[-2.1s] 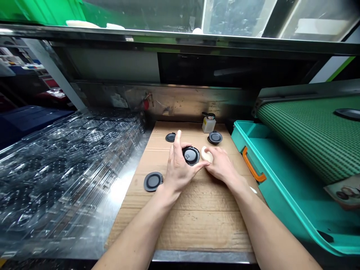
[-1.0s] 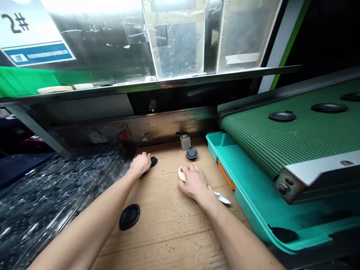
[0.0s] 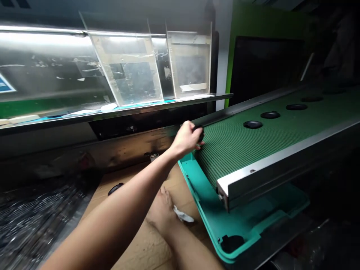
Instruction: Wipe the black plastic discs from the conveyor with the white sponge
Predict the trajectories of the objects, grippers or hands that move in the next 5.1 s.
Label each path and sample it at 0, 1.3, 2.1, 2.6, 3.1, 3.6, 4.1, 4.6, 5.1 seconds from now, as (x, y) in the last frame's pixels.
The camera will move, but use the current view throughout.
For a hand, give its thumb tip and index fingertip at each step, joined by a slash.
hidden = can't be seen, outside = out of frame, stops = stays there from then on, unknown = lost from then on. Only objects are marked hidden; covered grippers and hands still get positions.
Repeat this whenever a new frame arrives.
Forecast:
white half-round sponge: hidden (134, 198) (134, 201) (136, 206) (141, 213) (131, 213) (140, 198) (142, 199) (153, 191)
black plastic disc: (200, 135) (135, 207) (137, 205) (139, 206) (140, 206) (134, 209) (139, 204) (139, 205) (133, 205)
left hand: (202, 132)/(197, 134) (127, 203)/(133, 198) (128, 201)/(136, 195) (129, 201)/(136, 197) (131, 200)/(138, 197) (129, 202)/(138, 197) (129, 202)/(135, 197) (129, 202)/(134, 196) (121, 204)/(131, 197)

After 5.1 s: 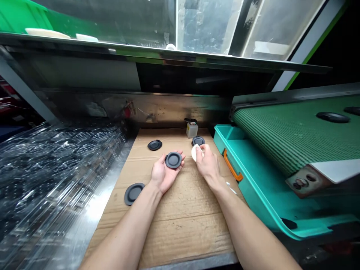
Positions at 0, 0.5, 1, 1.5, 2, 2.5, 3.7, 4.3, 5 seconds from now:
white half-round sponge: (196, 153) (193, 161) (193, 161) (193, 161) (193, 161) (173, 161) (187, 159) (191, 163) (191, 164)
crumpled white cloth: (231, 188) (218, 186) (178, 172) (185, 173) (206, 179) (186, 177) stops
black plastic disc: (173, 160) (169, 159) (176, 162) (176, 161) (173, 159) (174, 155) (171, 162) (171, 157) (136, 205)
left hand: (166, 154)/(176, 151) (162, 153)/(171, 149) (174, 155)/(181, 152) (175, 154)/(181, 153) (166, 153)/(175, 151) (166, 154)/(176, 151) (159, 153)/(179, 154) (177, 157)/(173, 149) (152, 196)/(148, 193)
right hand: (197, 149)/(199, 150) (210, 176)/(213, 174) (180, 160)/(177, 162) (181, 163)/(180, 167) (201, 159)/(201, 159) (172, 164)/(170, 155) (186, 162)/(186, 159) (189, 163)/(190, 160) (189, 164)/(190, 161)

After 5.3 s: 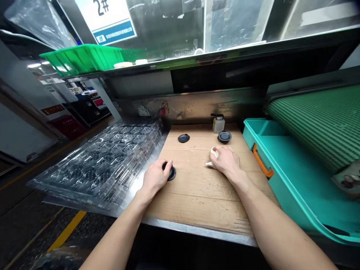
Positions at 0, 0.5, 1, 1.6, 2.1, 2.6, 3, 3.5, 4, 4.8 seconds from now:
white half-round sponge: (214, 153) (213, 153) (212, 152) hidden hidden (204, 143) (198, 146) (189, 148) (191, 144) (211, 143)
black plastic disc: (168, 170) (167, 171) (171, 172) hidden hidden (175, 180) stops
black plastic disc: (224, 136) (224, 136) (224, 136) (224, 136) (223, 133) (192, 144) (194, 146) (196, 145) (187, 150) (191, 151)
left hand: (172, 161)/(170, 166) (175, 182)/(172, 163) (176, 178)/(181, 166) (225, 130)/(216, 132) (223, 130)/(219, 131) (196, 149)/(195, 145) (189, 139)/(195, 145) (189, 141)/(200, 142) (189, 141)/(198, 142) (186, 144)/(198, 147)
right hand: (213, 153)/(214, 152) (213, 153)/(214, 153) (213, 152)/(214, 152) (214, 152)/(215, 150) (213, 152)/(215, 150) (203, 146)/(203, 139) (196, 151)/(196, 142) (191, 151)/(191, 142) (191, 150)/(190, 144) (207, 143)/(213, 136)

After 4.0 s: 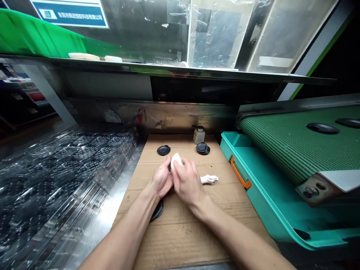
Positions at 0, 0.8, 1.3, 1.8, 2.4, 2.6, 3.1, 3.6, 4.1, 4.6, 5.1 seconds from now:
white half-round sponge: (176, 160) (196, 158) (186, 164) (184, 170) (176, 172) (178, 169) (182, 161) (197, 157) (184, 170) (195, 157) (194, 165)
black plastic disc: (170, 167) (174, 166) (178, 167) (178, 169) (178, 164) (174, 170) (176, 167) (177, 164) (178, 171) (174, 166) (175, 160)
right hand: (176, 168)/(174, 160) (194, 158)/(198, 150) (186, 165)/(186, 158) (186, 169)/(183, 167) (183, 165)/(184, 162) (185, 163)/(186, 162) (183, 163)/(185, 159) (198, 154)/(197, 151) (186, 167)/(184, 166) (196, 156)/(195, 155) (196, 160)/(196, 160)

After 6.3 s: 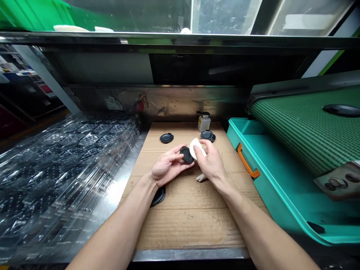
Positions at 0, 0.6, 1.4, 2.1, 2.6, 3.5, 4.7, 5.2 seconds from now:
white half-round sponge: (196, 149) (202, 150) (200, 155) (201, 156) (201, 155) (200, 155) (201, 152) (200, 151)
black plastic disc: (186, 155) (180, 149) (170, 147) (148, 184) (154, 197) (148, 178) hidden (144, 177)
left hand: (185, 157)/(190, 145) (188, 158)/(175, 136) (165, 140)/(176, 139) (153, 180)/(147, 172) (160, 187)/(154, 186) (157, 186)/(156, 170) (198, 137)/(192, 134) (208, 129)/(204, 130)
right hand: (195, 148)/(196, 144) (203, 146)/(204, 144) (201, 151)/(201, 150) (202, 153)/(203, 152) (203, 153)/(203, 151) (202, 153)/(203, 151) (205, 151)/(204, 152) (205, 150)/(205, 151)

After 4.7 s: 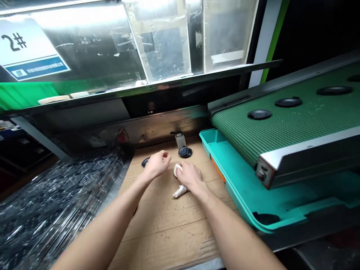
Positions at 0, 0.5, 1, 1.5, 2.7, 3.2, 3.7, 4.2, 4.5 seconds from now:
white half-round sponge: (177, 170) (177, 169) (169, 166) (166, 171) (170, 160) (165, 164) (169, 164) (165, 178) (183, 168)
black plastic disc: (184, 151) (183, 151) (162, 168) (162, 175) (164, 177) (163, 176) (163, 176) (160, 178) (161, 175)
left hand: (170, 158)/(168, 156) (182, 148)/(179, 149) (163, 171)/(161, 161) (157, 168)/(163, 166) (158, 169)/(165, 167) (159, 169)/(164, 166) (158, 169)/(164, 166) (158, 170)/(164, 167) (153, 172)/(163, 167)
right hand: (179, 169)/(181, 169) (180, 168)/(182, 169) (170, 163)/(171, 159) (165, 171)/(167, 164) (169, 162)/(172, 157) (162, 173)/(165, 164) (168, 168)/(171, 163) (167, 172)/(170, 166) (181, 165)/(187, 160)

